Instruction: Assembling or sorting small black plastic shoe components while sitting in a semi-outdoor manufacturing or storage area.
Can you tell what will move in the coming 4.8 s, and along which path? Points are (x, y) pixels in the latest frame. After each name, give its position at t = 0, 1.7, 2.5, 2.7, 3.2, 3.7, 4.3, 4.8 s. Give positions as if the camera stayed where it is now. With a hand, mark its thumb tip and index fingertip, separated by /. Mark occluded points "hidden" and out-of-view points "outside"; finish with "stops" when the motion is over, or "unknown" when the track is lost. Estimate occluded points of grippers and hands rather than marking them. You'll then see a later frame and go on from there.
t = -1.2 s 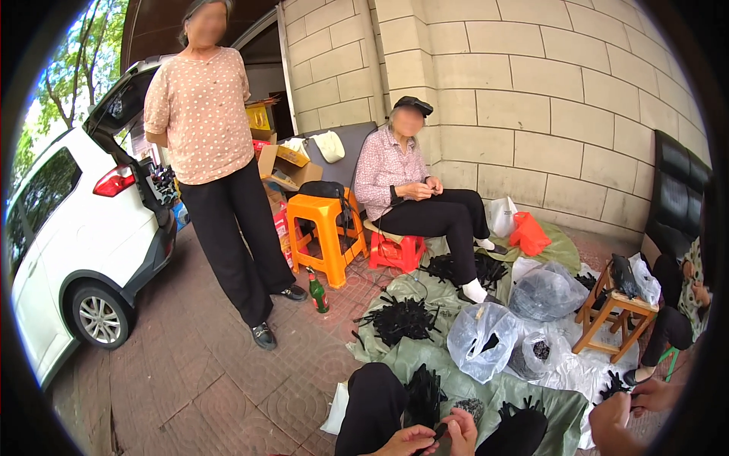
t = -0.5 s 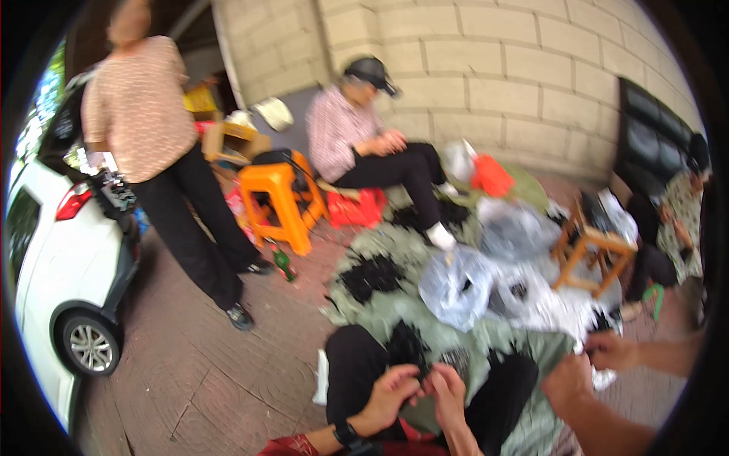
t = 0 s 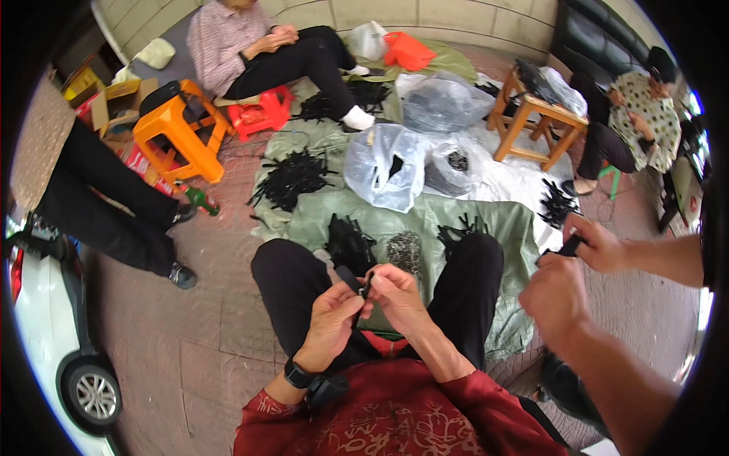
black shoe strap with metal buckle: (363, 292) (282, 241) (272, 239) (274, 241) hidden hidden (284, 241) (312, 266)
left hand: (360, 299)/(363, 282) (281, 246)/(285, 238) (270, 244)/(273, 234) (273, 246)/(277, 236) unknown
right hand: (377, 277)/(368, 279) (478, 276)/(480, 267) (564, 284)/(555, 272) (562, 267)/(554, 259) (537, 280)/(537, 268) (561, 238)/(542, 237) (515, 179)/(511, 182) (517, 191)/(515, 191)

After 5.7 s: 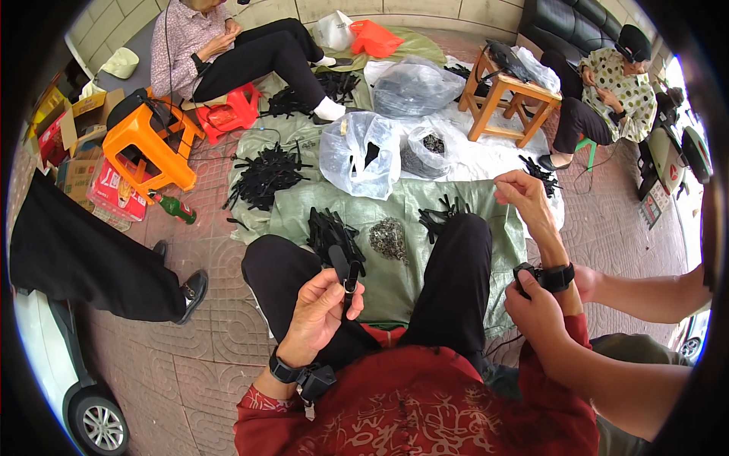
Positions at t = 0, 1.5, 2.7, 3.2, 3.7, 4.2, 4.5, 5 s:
black shoe strap with metal buckle: (349, 285) (371, 292) (383, 297) (389, 300) (389, 299) (400, 304) (407, 302) (410, 301)
left hand: (336, 285)/(349, 280) (363, 293)/(371, 289) (376, 296)/(383, 292) (382, 297)/(390, 291) (384, 297)/(392, 288) (390, 302)/(405, 287) (399, 303)/(411, 289) (405, 311)/(405, 292)
right hand: (501, 183)/(496, 183) (518, 286)/(526, 282) (522, 290)/(529, 287) (476, 208)/(476, 202) (470, 218)/(464, 223) (417, 292)/(410, 292) (423, 286)/(414, 290) (432, 277)/(432, 297)

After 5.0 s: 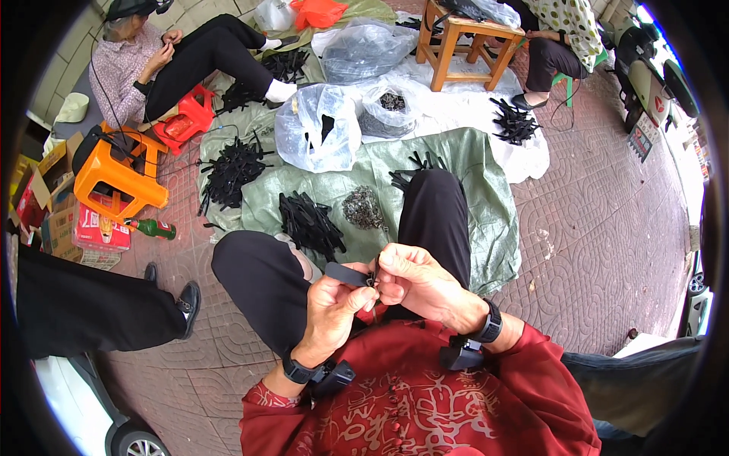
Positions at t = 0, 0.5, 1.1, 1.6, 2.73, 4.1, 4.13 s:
black shoe strap with metal buckle: (370, 280) (367, 264) (361, 262) (351, 276) (362, 265) (333, 268) (333, 264)
left hand: (369, 292)/(367, 270) (364, 272)/(369, 255) (358, 274)/(362, 254) (346, 283)/(350, 261) (358, 275)/(353, 270) (331, 282)/(323, 279) (335, 282)/(326, 277)
right hand: (389, 251)/(393, 273) (378, 251)/(383, 260) (376, 247)/(382, 266) (360, 267)/(371, 276) (377, 261)/(365, 252) (356, 241)/(342, 248) (356, 242)/(343, 255)

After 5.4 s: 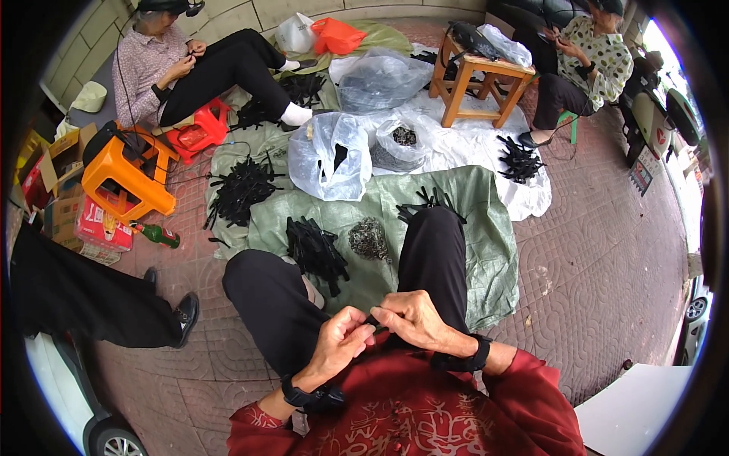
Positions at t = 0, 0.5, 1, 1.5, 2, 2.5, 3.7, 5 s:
black shoe strap with metal buckle: (372, 320) (365, 307) (366, 309) (350, 318) (359, 322) (358, 323) (380, 321) (362, 312)
left hand: (370, 326)/(369, 324) (359, 317)/(366, 307) (361, 320)/(366, 308) (345, 326)/(346, 311) (356, 330)/(350, 314) (359, 330)/(355, 321) (374, 325)/(375, 323) (360, 321)/(367, 319)
right hand: (377, 311)/(387, 317) (387, 284)/(382, 291) (382, 294)/(380, 289) (363, 314)/(369, 313) (371, 318)/(379, 318) (365, 315)/(376, 317) (379, 312)/(384, 316) (534, 265)/(529, 264)

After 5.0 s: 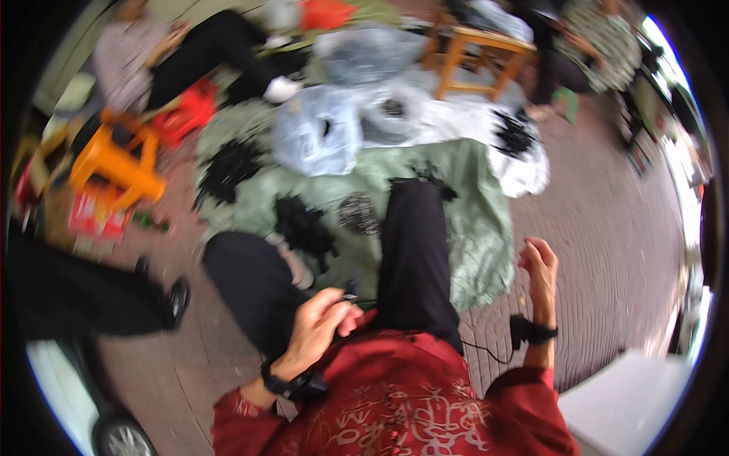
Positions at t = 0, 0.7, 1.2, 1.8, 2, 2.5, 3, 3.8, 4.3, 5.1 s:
black shoe strap with metal buckle: (349, 295) (392, 305) (396, 300) (401, 304) (388, 307) (385, 300) (391, 300) (378, 316) (379, 317) (488, 209)
left hand: (345, 305)/(354, 302) (382, 315)/(381, 317) (387, 311)/(383, 311) (394, 311)/(389, 315) (379, 310)/(381, 312) (360, 316)/(364, 318) (366, 314)/(374, 323) (371, 325)/(383, 328) (369, 327)/(380, 331) (328, 314)/(334, 315)
right hand: (531, 247)/(525, 245) (397, 304)/(405, 298) (396, 298)/(406, 297) (403, 301)/(406, 302) (391, 299)/(393, 303) (395, 284)/(398, 293) (399, 282)/(400, 290) (381, 298)/(383, 302) (388, 300)/(379, 296) (497, 213)/(494, 213)

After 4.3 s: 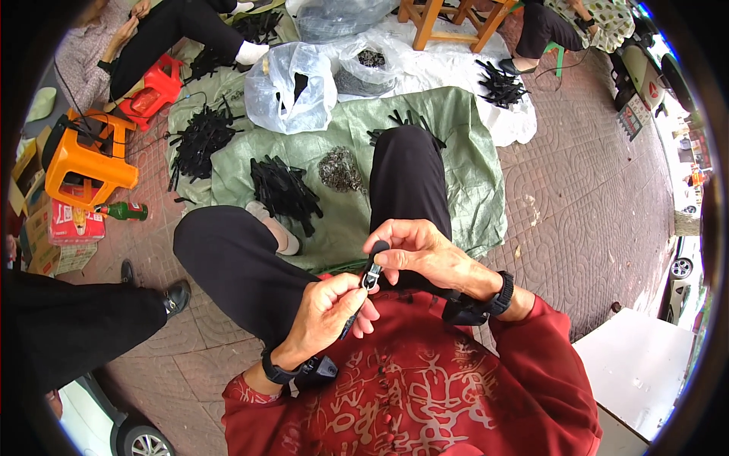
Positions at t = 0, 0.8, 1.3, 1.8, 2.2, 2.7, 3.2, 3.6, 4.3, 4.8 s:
black shoe strap with metal buckle: (371, 276) (478, 155) (439, 145) hidden hidden hidden hidden hidden hidden hidden
left hand: (362, 289)/(374, 292) (315, 279)/(322, 278) (325, 280)/(330, 280) (224, 254)/(205, 242) (222, 255)/(201, 241) (226, 254)/(206, 239) (227, 257)/(209, 242) (226, 269)/(210, 252) (224, 269)/(210, 263) (219, 261)/(205, 247)
right hand: (380, 256)/(369, 253) (488, 159)/(485, 159) (449, 150)/(448, 152) (456, 121)/(451, 123) (336, 104)/(337, 106) (178, 161)/(189, 167) (297, 166)/(299, 170) (326, 210)/(328, 210) (322, 207)/(321, 200) (359, 172)/(362, 169)

